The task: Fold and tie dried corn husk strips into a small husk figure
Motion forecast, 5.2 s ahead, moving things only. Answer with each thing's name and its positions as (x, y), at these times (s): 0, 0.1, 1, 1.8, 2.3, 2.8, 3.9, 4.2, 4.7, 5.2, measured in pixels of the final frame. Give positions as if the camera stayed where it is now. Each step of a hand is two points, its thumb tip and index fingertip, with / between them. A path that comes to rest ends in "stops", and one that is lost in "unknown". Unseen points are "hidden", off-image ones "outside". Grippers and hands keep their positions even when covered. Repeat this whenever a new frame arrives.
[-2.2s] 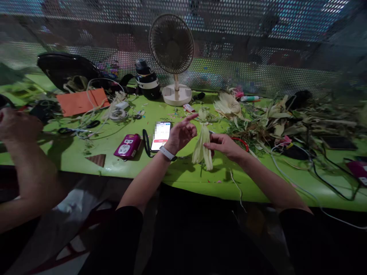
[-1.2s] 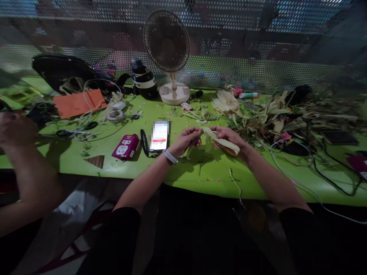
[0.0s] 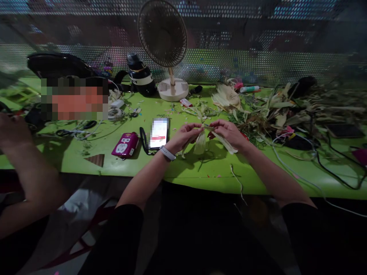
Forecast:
pale corn husk bundle: (204, 134) (203, 135) (210, 128) (207, 129) (210, 132) (209, 126) (203, 125) (206, 126) (202, 136) (202, 136)
left hand: (205, 129)/(202, 128) (203, 127)/(202, 128) (209, 123)/(202, 124) (206, 124)/(202, 123) (206, 126)/(203, 120) (200, 117)/(203, 120) (206, 128)/(203, 127) (206, 129)/(203, 132) (198, 116)/(203, 117) (198, 115)/(204, 116)
right hand: (212, 131)/(209, 127) (212, 132)/(209, 128) (210, 123)/(210, 128) (211, 136)/(209, 134) (211, 129)/(214, 127) (222, 119)/(217, 119) (211, 132)/(207, 127) (216, 128)/(212, 125) (211, 131)/(209, 130) (201, 141)/(201, 141)

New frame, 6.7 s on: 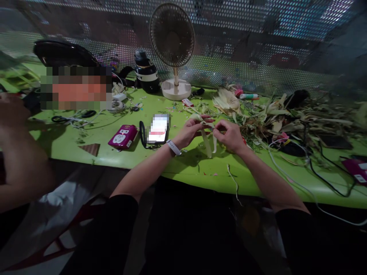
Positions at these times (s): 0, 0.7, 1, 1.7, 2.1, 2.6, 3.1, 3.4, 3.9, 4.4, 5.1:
pale corn husk bundle: (206, 131) (208, 129) (211, 133) (214, 127) (199, 133) (203, 135) (206, 126) (206, 127) (207, 133) (208, 139) (208, 128)
left hand: (206, 127)/(209, 119) (210, 124)/(209, 124) (216, 140)/(215, 139) (216, 141)/(216, 142) (205, 120)/(206, 119) (208, 123)/(206, 118) (204, 126)/(209, 123) (203, 128)/(209, 125) (209, 129)/(210, 127) (212, 137)/(212, 137) (211, 128)/(210, 126)
right hand: (214, 130)/(216, 132) (216, 136)/(215, 135) (213, 122)/(217, 129) (215, 118)/(217, 123) (206, 129)/(210, 134) (196, 137)/(200, 140) (208, 126)/(210, 130) (209, 127)/(211, 128) (210, 129)/(212, 129) (211, 130)/(208, 130) (212, 124)/(210, 120)

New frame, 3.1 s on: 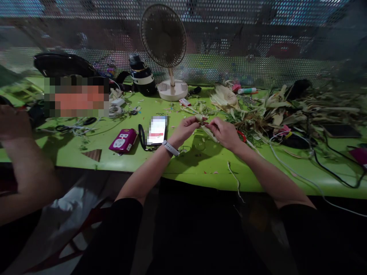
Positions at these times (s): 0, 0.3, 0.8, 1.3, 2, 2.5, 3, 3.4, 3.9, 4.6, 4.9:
pale corn husk bundle: (204, 125) (204, 126) (205, 132) (206, 138) (206, 127) (200, 116) (206, 128) (207, 126) (207, 132) stops
left hand: (201, 125)/(207, 121) (201, 126)/(207, 123) (207, 127)/(208, 125) (209, 135)/(210, 135) (208, 126)/(207, 124) (199, 112)/(201, 112) (208, 131)/(205, 137) (205, 129)/(208, 131) (212, 136)/(208, 136) (206, 127)/(204, 127) (207, 129)/(205, 132)
right hand: (205, 125)/(208, 128) (207, 125)/(209, 126) (208, 127)/(210, 127) (209, 128)/(207, 128) (210, 122)/(208, 118) (200, 130)/(201, 132) (209, 122)/(208, 125) (209, 122)/(209, 124) (209, 125)/(211, 129) (209, 123)/(213, 125) (209, 123)/(213, 126)

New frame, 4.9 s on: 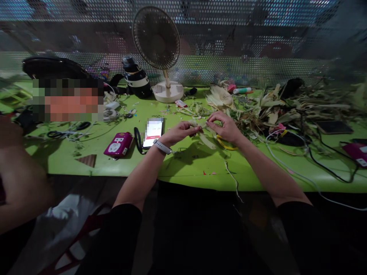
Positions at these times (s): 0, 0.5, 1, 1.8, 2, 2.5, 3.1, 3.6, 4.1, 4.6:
pale corn husk bundle: (204, 131) (203, 132) (200, 138) (199, 130) (199, 128) (196, 121) (207, 141) (207, 135) (209, 131) (210, 132)
left hand: (203, 130)/(202, 133) (202, 129)/(202, 131) (204, 138)/(201, 139) (201, 123)/(200, 126) (199, 120)/(196, 125) (193, 115)/(190, 121) (206, 142)/(201, 146) (208, 137)/(205, 142) (206, 129)/(203, 131) (211, 136)/(205, 140)
right hand: (205, 124)/(210, 126) (206, 124)/(209, 127) (204, 125)/(207, 127) (204, 122)/(210, 115) (203, 125)/(214, 106) (206, 128)/(207, 120) (209, 116)/(211, 119) (208, 118)/(210, 121) (216, 128)/(210, 117) (215, 116)/(213, 118)

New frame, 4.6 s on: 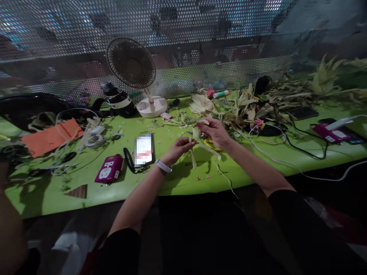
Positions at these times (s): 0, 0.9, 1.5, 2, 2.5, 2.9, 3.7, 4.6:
left hand: (198, 143)/(195, 147) (198, 145)/(197, 144) (196, 146)/(197, 141) (190, 139)/(192, 139) (193, 136)/(193, 139) (193, 136)/(188, 135) (193, 140)/(191, 136) (195, 139)/(191, 138)
right hand: (196, 125)/(196, 126) (196, 125)/(192, 130) (191, 137)/(191, 133) (190, 136)/(192, 134) (191, 136)/(194, 135) (193, 136)/(193, 134) (194, 136)/(196, 134) (194, 137)/(192, 130)

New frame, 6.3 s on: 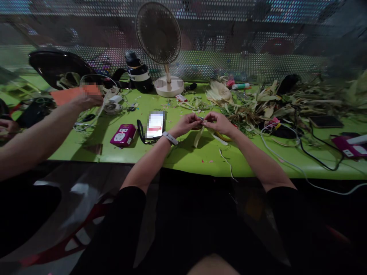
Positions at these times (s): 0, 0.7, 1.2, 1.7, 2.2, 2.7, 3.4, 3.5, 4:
pale corn husk bundle: (203, 127) (204, 127) (203, 126) (201, 125) (204, 126) (200, 120) (203, 118) (203, 118) (205, 116)
thin husk string: (229, 164) (229, 164) (230, 163) (227, 158) (226, 157) (219, 141) (210, 133) (210, 133) (214, 129)
left hand: (204, 123)/(198, 122) (194, 121)/(190, 120) (203, 122)/(200, 124) (202, 119)/(198, 122) (204, 123)/(198, 125) (199, 114)/(195, 116) (203, 117)/(198, 119) (202, 117)/(197, 117) (199, 122)/(197, 122)
right hand: (202, 124)/(205, 122) (205, 126)/(206, 123) (208, 123)/(204, 121) (207, 122)/(206, 121) (207, 117)/(207, 117) (198, 123)/(205, 128) (199, 120)/(202, 121) (199, 119)/(202, 121) (204, 115)/(207, 115)

